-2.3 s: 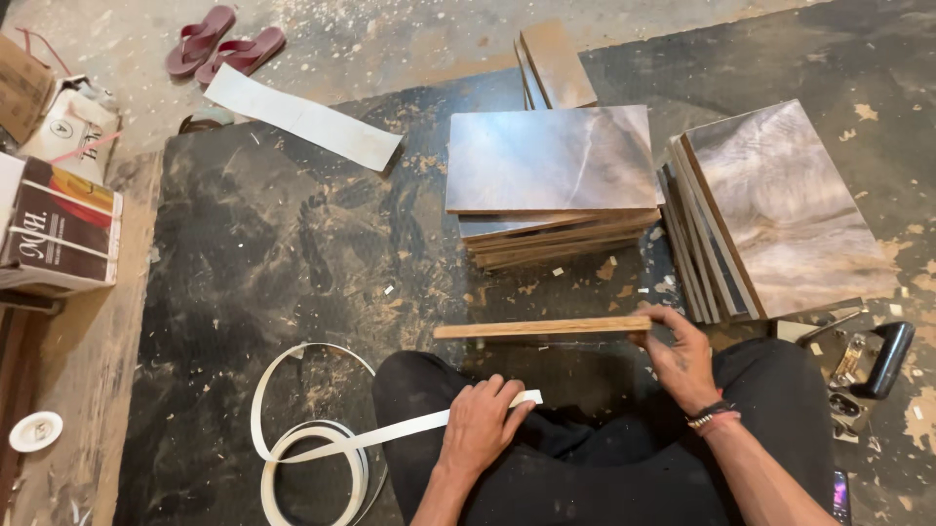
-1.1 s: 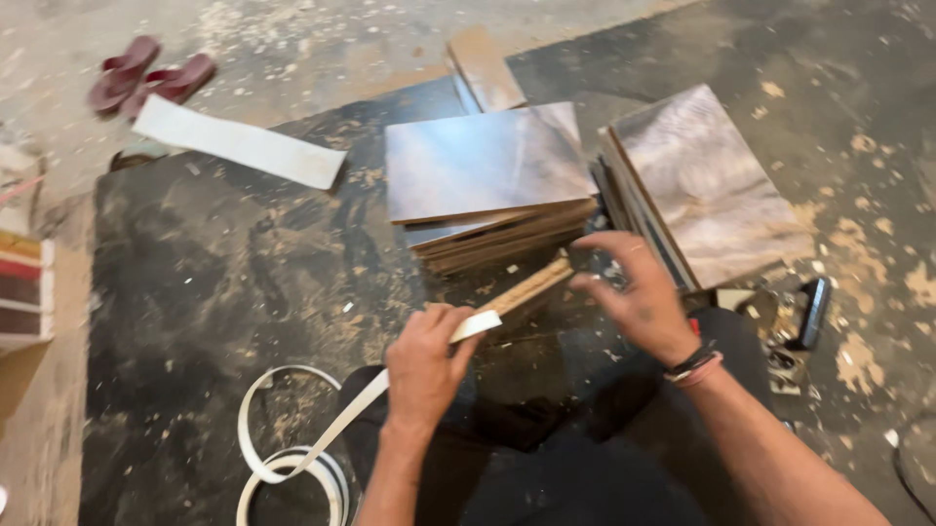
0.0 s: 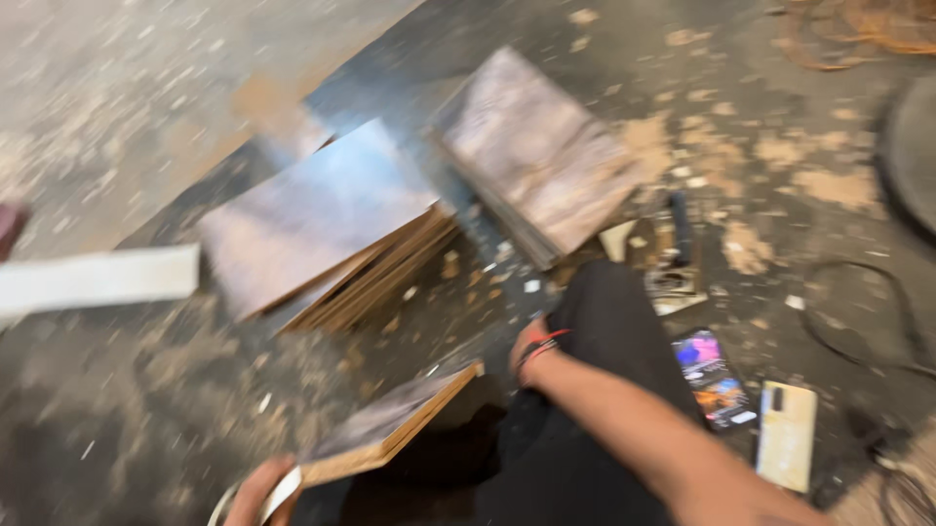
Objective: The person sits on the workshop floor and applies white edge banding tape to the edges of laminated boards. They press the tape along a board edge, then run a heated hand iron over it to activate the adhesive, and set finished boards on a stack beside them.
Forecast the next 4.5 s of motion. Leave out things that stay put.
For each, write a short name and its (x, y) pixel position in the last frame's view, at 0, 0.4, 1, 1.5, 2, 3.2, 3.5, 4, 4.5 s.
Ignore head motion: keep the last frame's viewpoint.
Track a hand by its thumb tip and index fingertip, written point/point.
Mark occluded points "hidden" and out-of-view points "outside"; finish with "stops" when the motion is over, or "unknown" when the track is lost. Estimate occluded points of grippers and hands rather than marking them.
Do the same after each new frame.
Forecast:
marble-patterned laminated board: (392, 427) (399, 391) (421, 384) (459, 397) (430, 345) (423, 365) (446, 406) (438, 357) (422, 357)
white edge banding strip: (281, 494) (278, 522) outside outside outside outside outside outside outside
small black tape roll: hidden hidden hidden hidden hidden hidden (496, 343) (476, 288) (451, 372)
left hand: (304, 452)/(290, 427) (341, 395)/(330, 374) (378, 422)/(368, 397) (441, 433)/(423, 416) (395, 385)/(373, 369) (389, 406)/(335, 373) (434, 507)/(410, 480) (442, 379)/(418, 360) (409, 388)/(410, 363)
right hand: (513, 381)/(522, 355) (487, 427)/(489, 415) (509, 328)/(515, 334) (489, 416)/(483, 386) (532, 478)/(522, 458) (699, 237)/(691, 239) (497, 357)/(495, 343) (481, 303)/(479, 289) (459, 384)/(448, 373)

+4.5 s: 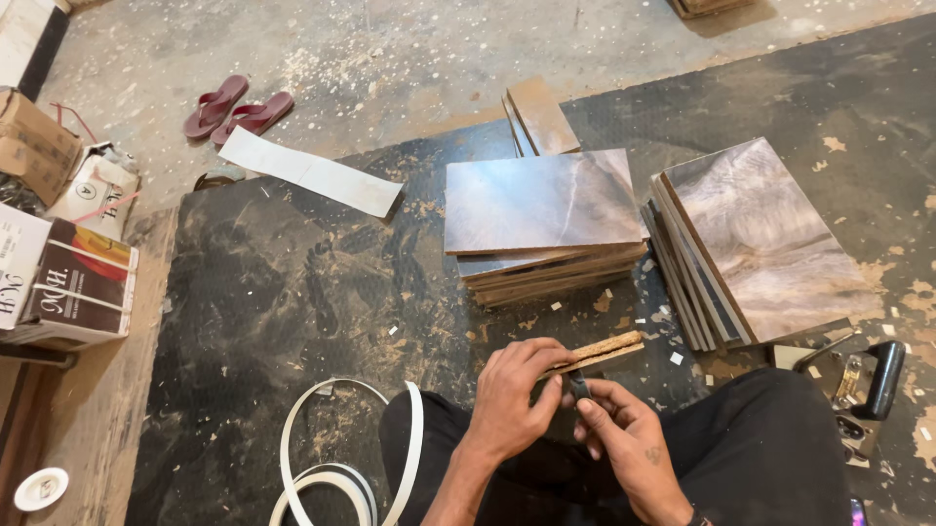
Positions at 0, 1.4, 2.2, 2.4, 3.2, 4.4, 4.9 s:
marble-patterned laminated board: (582, 358) (575, 371) (579, 357) (580, 356) (576, 355) (584, 346) (553, 364)
small black tape roll: (579, 389) (569, 387) (567, 385) (567, 385) hidden (624, 376) (628, 376)
left hand: (558, 378)/(568, 358) (562, 360)/(548, 359) (546, 386)/(556, 353) (547, 386)/(556, 355) (564, 380)/(552, 359) (568, 369)/(558, 348) (526, 359)/(507, 325)
right hand: (585, 403)/(573, 388) (571, 388)/(567, 416) (570, 388)/(568, 412) (567, 385)/(564, 411) (566, 381)/(561, 412) (608, 379)/(621, 368) (581, 369)/(573, 334)

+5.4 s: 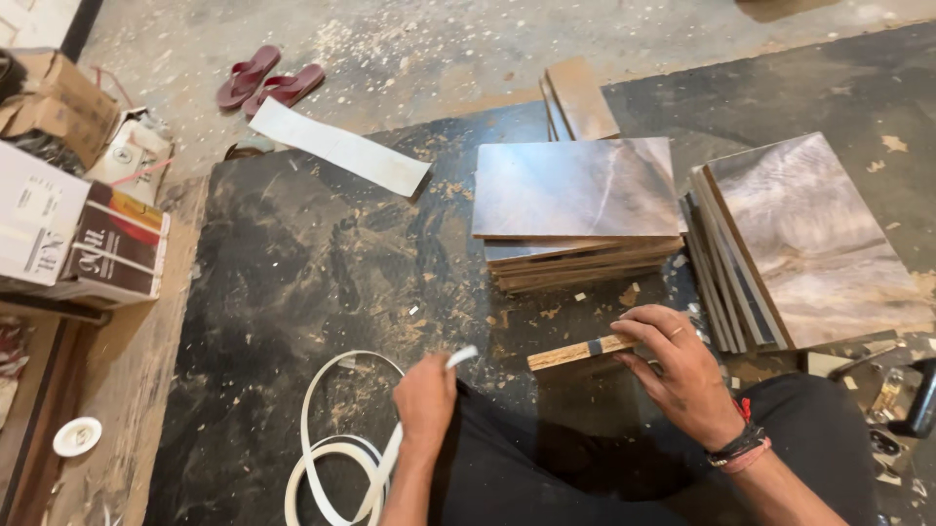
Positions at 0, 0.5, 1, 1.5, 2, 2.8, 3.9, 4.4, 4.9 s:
marble-patterned laminated board: (588, 351) (619, 346) (617, 349) (608, 350) (647, 341) (638, 342) (653, 346) (596, 352) (598, 351)
white edge banding strip: (366, 507) (445, 387) (461, 377) (450, 377) (483, 354) (509, 343) (466, 361) (432, 371) (432, 375)
metal hand iron with black handle: (892, 406) (892, 406) (892, 406) (892, 406) (892, 406) (881, 404) (756, 340) (692, 334) (704, 332)
left hand: (454, 362)/(445, 356) (630, 349)/(624, 321) (605, 362)/(603, 331) (564, 349)/(561, 329) (650, 347)/(655, 329) (640, 343)/(642, 335) (655, 341)/(648, 334) (577, 339)/(566, 334) (576, 335)/(567, 331)
right hand: (620, 357)/(619, 324) (640, 351)/(658, 304) (652, 351)/(647, 323) (672, 340)/(666, 319) (668, 344)/(663, 322) (899, 352)/(880, 358) (741, 268)/(752, 263) (664, 266)/(696, 270) (677, 265)/(695, 278)

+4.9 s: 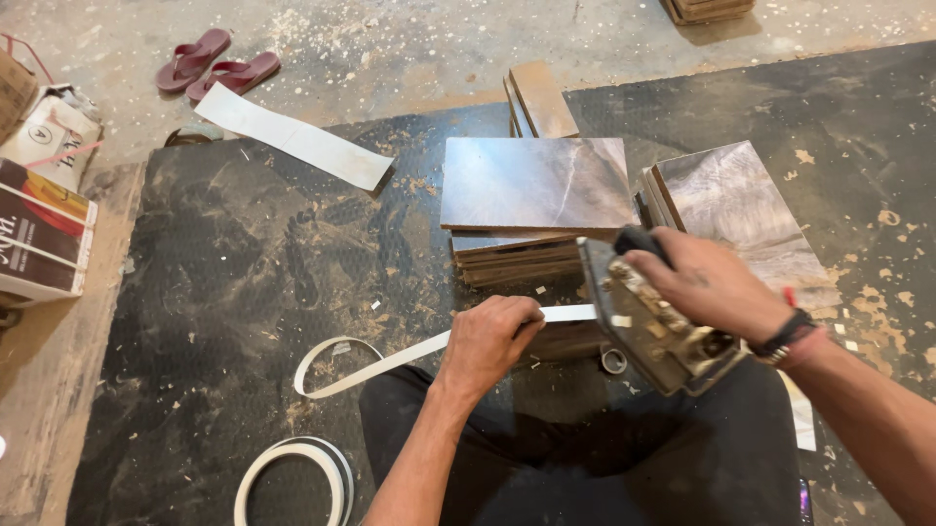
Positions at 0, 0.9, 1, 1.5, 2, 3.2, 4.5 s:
marble-patterned laminated board: (562, 336) (520, 343) (515, 343) (518, 344) (523, 347) (533, 344) (563, 338)
white edge banding strip: (405, 357) (383, 358) (382, 359) (394, 355) (394, 357) (413, 353) (507, 328)
metal hand iron with black handle: (658, 314) (589, 315) (583, 314) (576, 313) (576, 318) (600, 323) (848, 393)
left hand: (541, 322)/(533, 318) (514, 326)/(507, 318) (509, 326)/(504, 317) (515, 315)/(507, 315) (534, 318)/(524, 335) (517, 339)/(511, 310) (494, 340)/(491, 332)
right hand: (634, 254)/(648, 267) (559, 257)/(585, 260) (551, 258)/(577, 262) (550, 255)/(574, 251) (548, 261)/(574, 261) (570, 267)/(601, 268) (849, 346)/(848, 377)

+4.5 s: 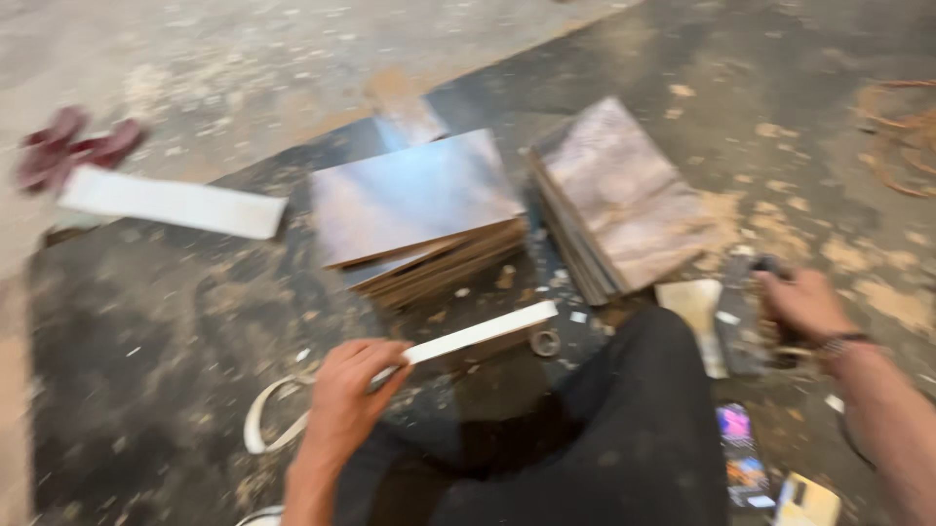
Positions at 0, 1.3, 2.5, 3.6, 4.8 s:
marble-patterned laminated board: (475, 346) (468, 347) (482, 348) (473, 344) (457, 352)
white edge banding strip: (417, 354) (320, 404) (331, 398) (356, 376) (366, 374)
metal hand iron with black handle: (760, 314) (723, 317) stops
left hand: (407, 369)/(401, 363) (425, 357)/(420, 348) (439, 328)/(433, 316) (502, 362)/(462, 286) (607, 332)/(577, 249)
right hand: (754, 268)/(762, 296) (517, 327)/(509, 315) (525, 343)/(512, 283) (486, 340)/(494, 322) (500, 321)/(491, 306)

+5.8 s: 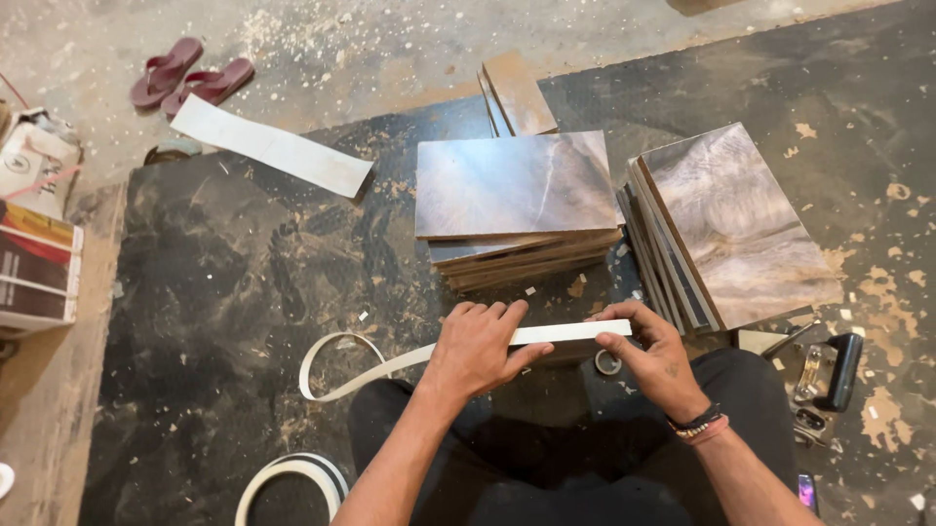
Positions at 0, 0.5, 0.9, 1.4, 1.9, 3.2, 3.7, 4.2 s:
white edge banding strip: (417, 357) (417, 360) (419, 354) (418, 355) (420, 356) (410, 365) (404, 385) (491, 344)
left hand: (549, 350)/(520, 308) (554, 353)/(519, 321) (551, 341)/(520, 301) (555, 343)/(523, 295) (551, 348)/(525, 297) (540, 344)/(517, 295) (501, 362)/(482, 334) (486, 349)/(482, 334)
right hand: (602, 335)/(601, 320) (621, 321)/(606, 323) (626, 312)/(609, 312) (621, 316)/(645, 320) (614, 273)/(617, 272) (637, 285)/(645, 283) (476, 362)/(479, 332) (617, 325)/(617, 303)

